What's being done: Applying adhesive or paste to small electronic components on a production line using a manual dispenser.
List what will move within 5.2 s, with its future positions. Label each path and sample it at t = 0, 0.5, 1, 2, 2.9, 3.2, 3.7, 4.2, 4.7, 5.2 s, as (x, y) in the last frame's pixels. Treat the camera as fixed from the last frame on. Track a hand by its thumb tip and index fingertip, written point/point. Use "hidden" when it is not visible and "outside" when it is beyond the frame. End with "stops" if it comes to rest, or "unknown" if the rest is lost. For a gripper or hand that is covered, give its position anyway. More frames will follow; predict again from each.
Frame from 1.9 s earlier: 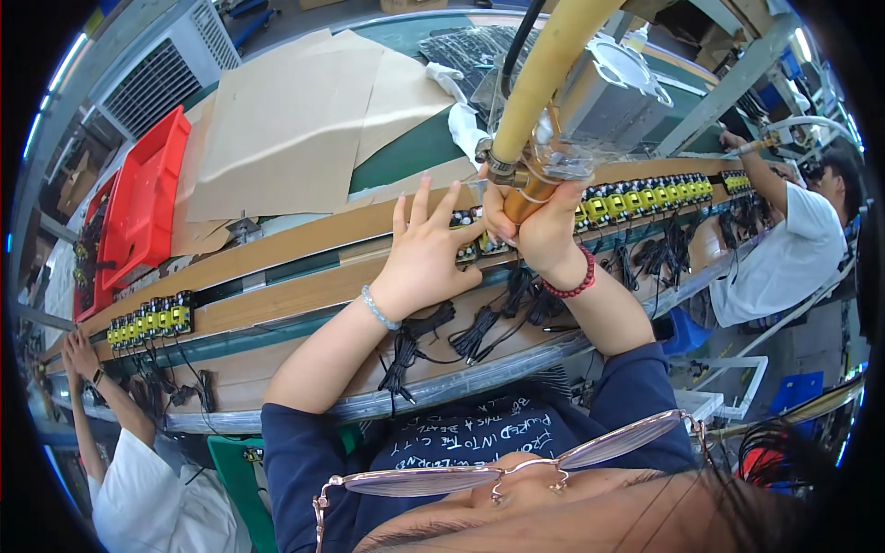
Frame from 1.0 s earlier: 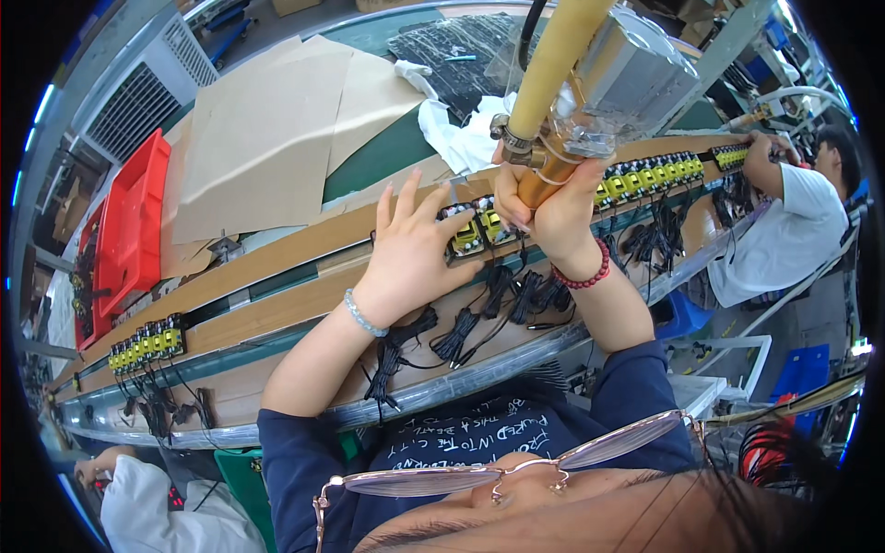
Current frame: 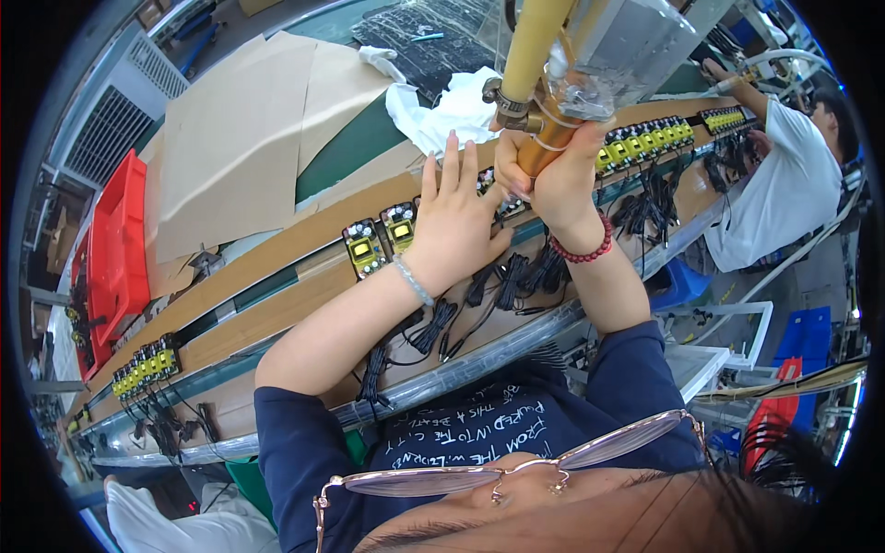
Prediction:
orange adhesive dispenser with yellow hose: (557, 122) (561, 117) (591, 116) (612, 109) (618, 102) (612, 123) (591, 121) (644, 93) (641, 99) (641, 106)
left hand: (504, 232)/(501, 185) (503, 228)/(500, 186) (519, 219)/(525, 166) (543, 211)/(546, 166) (538, 212)/(541, 162) (512, 225)/(520, 180) (510, 228)/(523, 182) (543, 208)/(539, 164) (566, 206)/(568, 158) (561, 199)/(567, 162)
right hand: (614, 126)/(488, 122) (617, 111)/(528, 163) (624, 114)/(543, 123) (646, 105)/(566, 115) (656, 105)/(576, 122) (655, 122)/(562, 137) (624, 117)/(541, 129) (682, 97)/(587, 112) (673, 105)/(596, 96) (685, 118)/(594, 103)

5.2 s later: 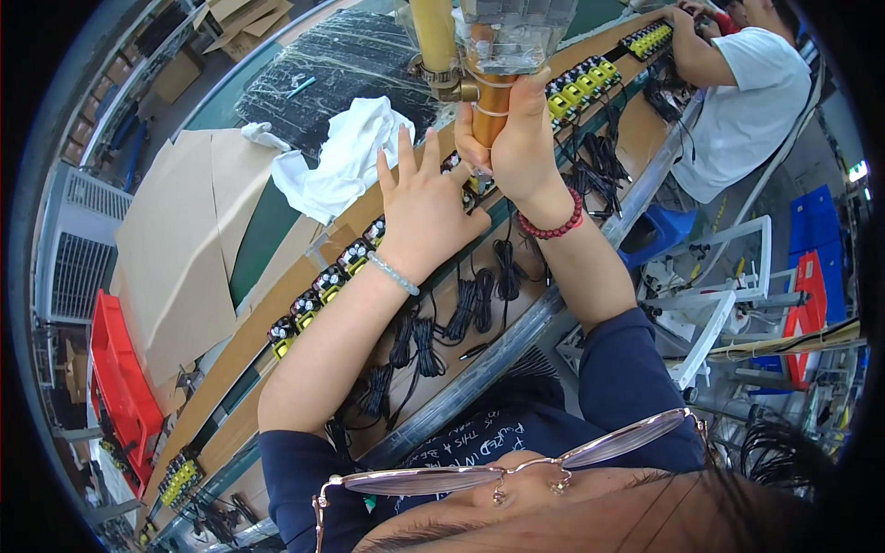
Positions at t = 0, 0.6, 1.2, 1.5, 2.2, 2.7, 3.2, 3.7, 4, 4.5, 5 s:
orange adhesive dispenser with yellow hose: (494, 86) (531, 56) (522, 55) (560, 44) (556, 41) (549, 39) (540, 37) (513, 60) (515, 59) (483, 75) (485, 65)
left hand: (474, 214)/(468, 169) (514, 182)/(487, 136) (502, 189)/(491, 139) (529, 171)/(503, 122) unknown
right hand: (554, 76)/(444, 106) (569, 44)/(484, 72) (557, 43)/(493, 81) (598, 37)/(521, 64) (593, 36)/(526, 66) (577, 32)/(519, 62) (577, 27)/(511, 57) (547, 46)/(481, 78) (548, 43)/(483, 74) (519, 55)/(450, 102) (522, 50)/(441, 79)

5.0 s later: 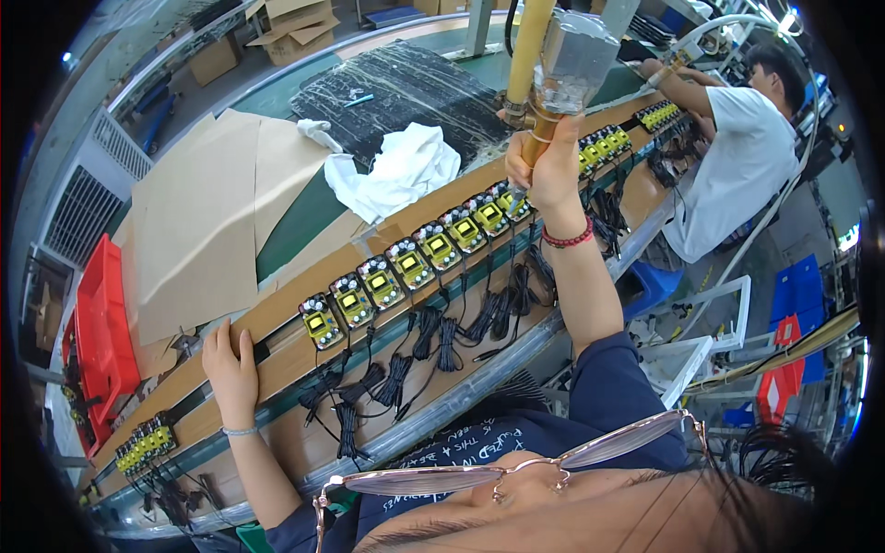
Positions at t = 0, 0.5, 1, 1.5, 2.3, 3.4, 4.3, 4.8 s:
orange adhesive dispenser with yellow hose: (549, 119) (527, 127) (523, 129) (506, 139) (468, 146) (419, 173) (401, 184) (408, 178)
yellow circuit board with cable: (321, 322) (321, 322) (321, 322) (321, 322) (321, 322) (343, 303) (359, 292) (361, 289)
yellow circuit board with cable: (351, 301) (351, 301) (351, 301) (351, 301) (351, 301) (364, 293) (377, 282) (380, 281)
left hand: (242, 336)/(227, 321) (245, 336)/(227, 319) (246, 336)/(228, 320) (247, 336)/(229, 320) (250, 335)/(230, 319) (368, 363)/(346, 323) (382, 357)/(359, 315) (387, 357)/(363, 313)
right hand: (579, 115)/(511, 122) (563, 126)/(489, 150) (565, 120)/(472, 138) (545, 136)/(459, 158) (517, 144)/(430, 173) (457, 167)/(385, 190) (434, 181)/(367, 199) (442, 174)/(375, 195)

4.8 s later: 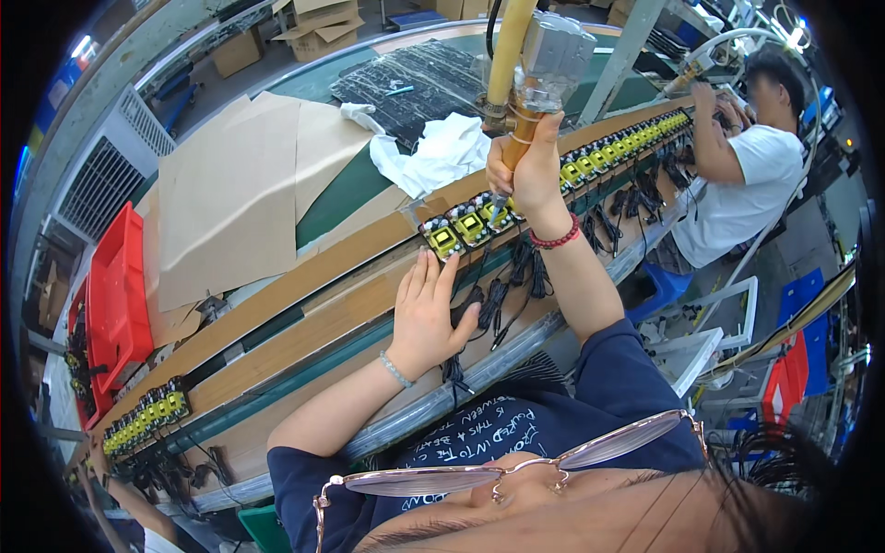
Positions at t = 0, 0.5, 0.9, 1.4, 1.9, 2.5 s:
orange adhesive dispenser with yellow hose: (528, 119) (526, 123) (523, 128) (529, 119) (515, 137) (565, 103)
yellow circuit board with cable: (442, 239) (461, 232) (462, 230) (466, 227) stops
yellow circuit board with cable: (470, 225) (486, 217) (489, 216) (494, 215) (498, 212) (503, 208)
yellow circuit board with cable: (495, 213) hidden hidden hidden hidden (534, 185)
left hand: (470, 304)/(452, 255) (486, 295)/(470, 248) (488, 294)/(476, 248) (494, 295)/(484, 250) (497, 295)/(489, 248) (502, 295)/(493, 245)
right hand: (565, 115)/(488, 136) (563, 116)/(478, 140) (561, 123)/(489, 149) (569, 113)/(470, 133) (554, 135)/(464, 152) (603, 100)/(518, 121)

